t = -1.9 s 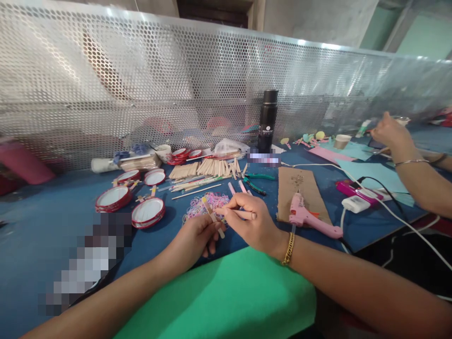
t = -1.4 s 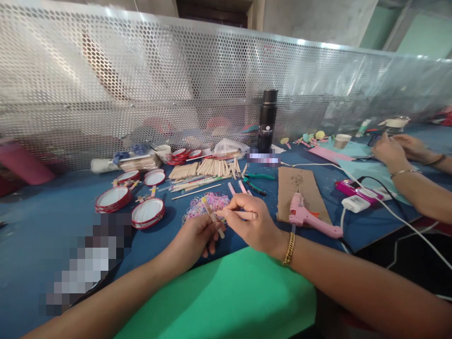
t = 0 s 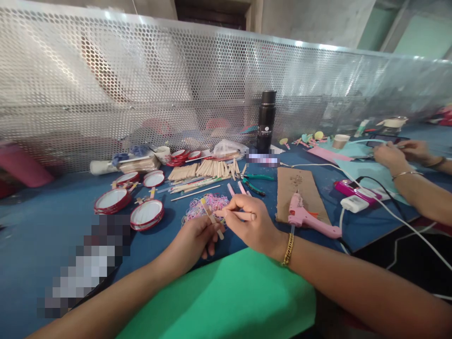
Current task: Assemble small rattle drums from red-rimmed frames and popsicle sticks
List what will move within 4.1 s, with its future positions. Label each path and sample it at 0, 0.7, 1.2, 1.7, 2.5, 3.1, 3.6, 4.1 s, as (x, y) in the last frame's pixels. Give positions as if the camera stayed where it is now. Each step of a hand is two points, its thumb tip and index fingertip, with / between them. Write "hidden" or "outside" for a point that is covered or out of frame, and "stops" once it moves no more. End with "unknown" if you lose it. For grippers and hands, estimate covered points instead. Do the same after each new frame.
yellow-tipped popsicle stick: (213, 219) (212, 219) (212, 219) (212, 219) (204, 216) (202, 219) (215, 227) (215, 223)
salmon pink marker: (236, 215) (234, 216) (234, 217) (240, 202) (267, 204) (254, 200) (251, 200) (251, 203)
left hand: (224, 225)/(219, 237) (223, 225)/(218, 238) (224, 225)/(219, 237) (224, 224)/(222, 234) (214, 221)/(220, 228) (213, 223)/(219, 232) (224, 231)/(227, 244) (229, 224)/(227, 243)
right hand: (226, 212)/(230, 221) (226, 213)/(228, 222) (225, 212)/(228, 221) (230, 199)/(226, 202) (265, 204)/(260, 202) (256, 205)/(253, 201) (249, 216)/(246, 193) (256, 222)/(241, 191)

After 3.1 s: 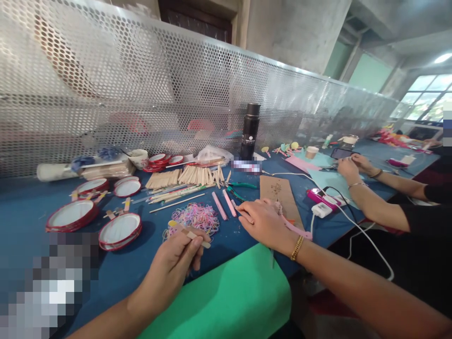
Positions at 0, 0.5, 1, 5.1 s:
yellow-tipped popsicle stick: (189, 234) (203, 242) (202, 238) (207, 241)
left hand: (201, 239)/(207, 247) (212, 246)/(214, 259) (217, 239)/(214, 257) (214, 242)/(219, 261)
right hand: (242, 216)/(239, 212) (235, 227)/(232, 204) (242, 233)/(227, 202) unknown

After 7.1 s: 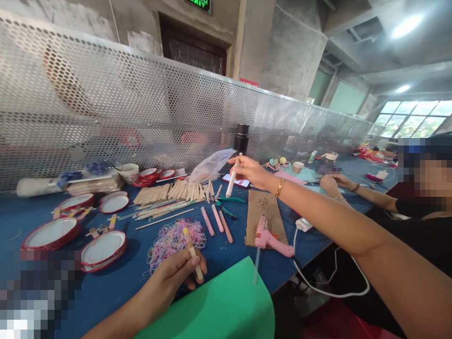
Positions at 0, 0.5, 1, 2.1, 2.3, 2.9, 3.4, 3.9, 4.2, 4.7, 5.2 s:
yellow-tipped popsicle stick: (193, 254) (191, 252) (192, 254) (171, 231) (177, 239) (170, 237) (160, 231) (175, 231) (178, 235) (193, 247) (186, 239)
white marker: (233, 176) (236, 193) (236, 180) (209, 220) (208, 239) (199, 224) (253, 181) (211, 216) (216, 204) (210, 218) (211, 220)
clear plastic bag: (210, 167) (210, 167) (205, 163) (193, 165) stops
small marker cap: hidden hidden hidden hidden hidden (184, 237) (185, 239) (185, 240) (200, 220) (190, 218) (190, 218)
left hand: (202, 257)/(206, 274) (202, 254)/(205, 273) (202, 254)/(204, 276) (183, 240)/(184, 248) (194, 247)/(190, 245) (179, 240)/(177, 256) (174, 239)/(173, 261) (180, 241)/(186, 250) (188, 248)/(188, 245) (202, 256)/(206, 258) (197, 251)/(196, 266)
right hand: (232, 170)/(229, 164) (223, 185)/(215, 175) (204, 176)/(198, 168) (203, 220)/(193, 219) (200, 247)/(192, 226) (200, 220)/(200, 221) (239, 181)/(236, 188) (192, 233)/(201, 222) (205, 220)/(208, 214) (192, 227)/(204, 221) (197, 234)/(196, 235)

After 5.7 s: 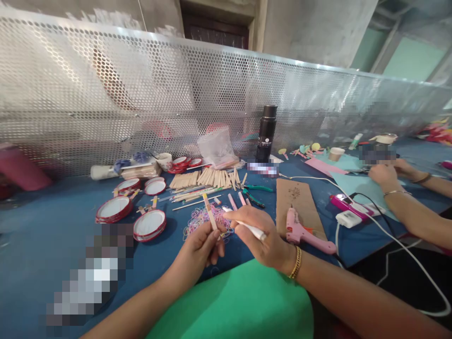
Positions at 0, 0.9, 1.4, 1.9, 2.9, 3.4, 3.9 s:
yellow-tipped popsicle stick: (211, 216) (213, 225) stops
white marker: (247, 227) (237, 230) (237, 227) (237, 227) (237, 227) (235, 230) (239, 226)
left hand: (224, 228)/(223, 235) (233, 236)/(228, 243) stops
right hand: (237, 229)/(225, 221) (229, 227)/(230, 232) (230, 224)/(232, 230) stops

